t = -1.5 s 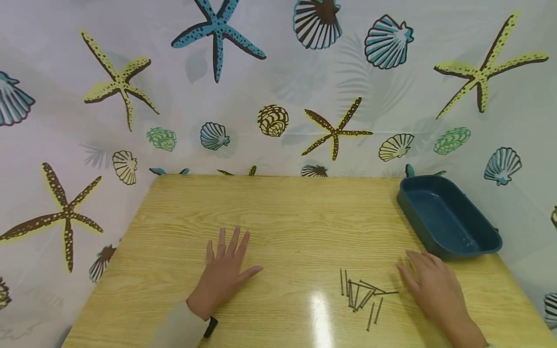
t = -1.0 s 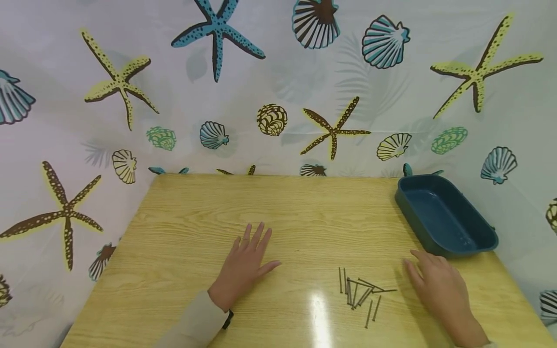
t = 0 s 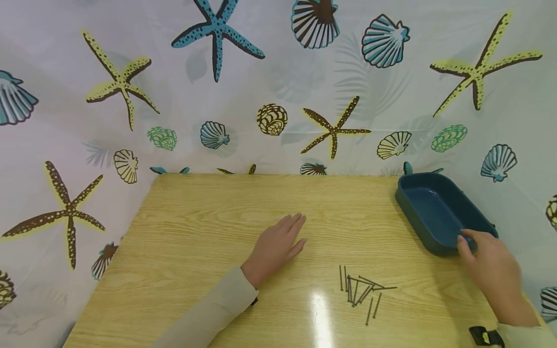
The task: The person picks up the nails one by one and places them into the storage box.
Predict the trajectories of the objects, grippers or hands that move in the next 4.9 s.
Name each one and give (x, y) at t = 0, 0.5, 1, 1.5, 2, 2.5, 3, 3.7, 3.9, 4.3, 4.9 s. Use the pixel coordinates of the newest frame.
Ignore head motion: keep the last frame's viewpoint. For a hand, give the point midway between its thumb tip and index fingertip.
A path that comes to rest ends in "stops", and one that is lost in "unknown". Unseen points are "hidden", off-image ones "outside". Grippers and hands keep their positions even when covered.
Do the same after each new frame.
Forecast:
blue plastic storage box: (445, 215) (445, 215) (445, 215) (442, 216) (441, 216) (442, 216) (432, 216) (409, 216) (404, 218) (392, 218) (375, 217)
left hand: (305, 227) (336, 215) (376, 217) (416, 238) (429, 248) (428, 244) (428, 247) (420, 254) (419, 255) (412, 255) (398, 254)
right hand: (452, 235) (463, 223) (464, 222) (469, 220) (475, 221) (479, 228) (470, 225) (446, 215) (440, 214) (428, 210) (409, 205)

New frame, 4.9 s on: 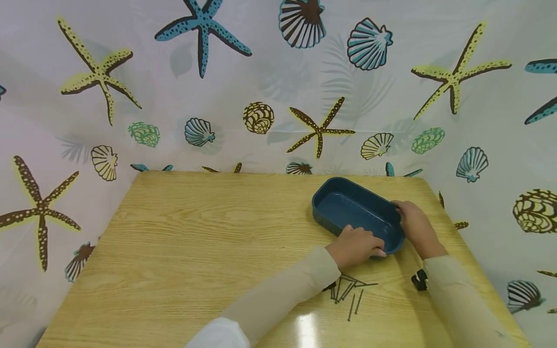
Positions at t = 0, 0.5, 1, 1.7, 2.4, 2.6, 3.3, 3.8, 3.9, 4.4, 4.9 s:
blue plastic storage box: (359, 216) (344, 216) (330, 216) (308, 217) (294, 220) (290, 220) (285, 220) stops
left hand: (380, 252) (371, 250) (361, 248) (341, 247) (332, 245) (328, 243) (242, 197) (244, 205) stops
right hand: (391, 205) (375, 202) (361, 199) (336, 196) (318, 196) (315, 195) (309, 193) stops

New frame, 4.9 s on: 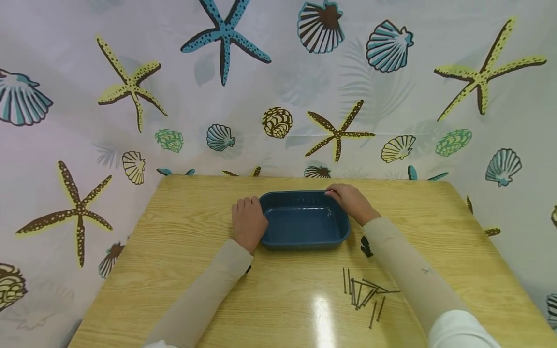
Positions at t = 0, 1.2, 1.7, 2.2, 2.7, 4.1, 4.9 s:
dark metal nail: (375, 285) (375, 285) (375, 285) (375, 285) (375, 283) (375, 277) (375, 249)
right hand: (325, 193) (356, 223) (366, 258) (367, 275) (367, 275) (368, 271) (370, 247)

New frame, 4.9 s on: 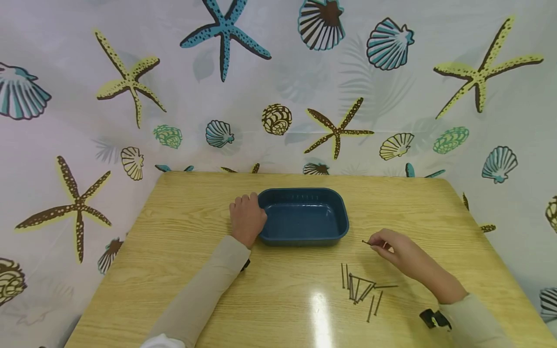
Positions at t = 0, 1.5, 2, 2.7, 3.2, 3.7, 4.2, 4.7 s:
dark metal nail: (372, 246) (319, 229) (315, 231) (314, 237) stops
right hand: (367, 244) (316, 227) (312, 228) stops

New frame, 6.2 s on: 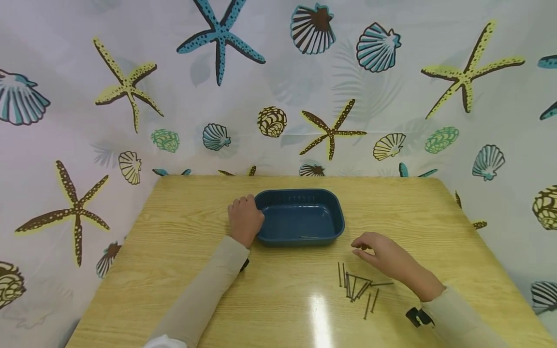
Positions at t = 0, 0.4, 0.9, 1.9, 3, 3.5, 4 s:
dark metal nail: (359, 277) (359, 277) (357, 277) (356, 277) (357, 264) (356, 250) (339, 232)
right hand: (350, 246) (354, 268) (353, 271) (351, 272) (353, 260) (352, 247) (335, 230)

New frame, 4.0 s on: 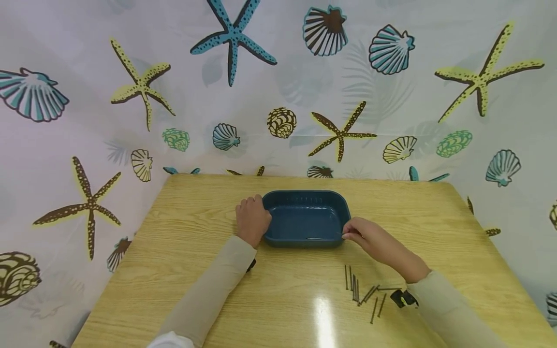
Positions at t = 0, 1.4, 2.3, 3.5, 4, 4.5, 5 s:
dark metal nail: (347, 235) (315, 223) stops
right hand: (344, 233) (311, 221) (314, 224) (313, 213) (323, 222) (342, 243) (353, 266)

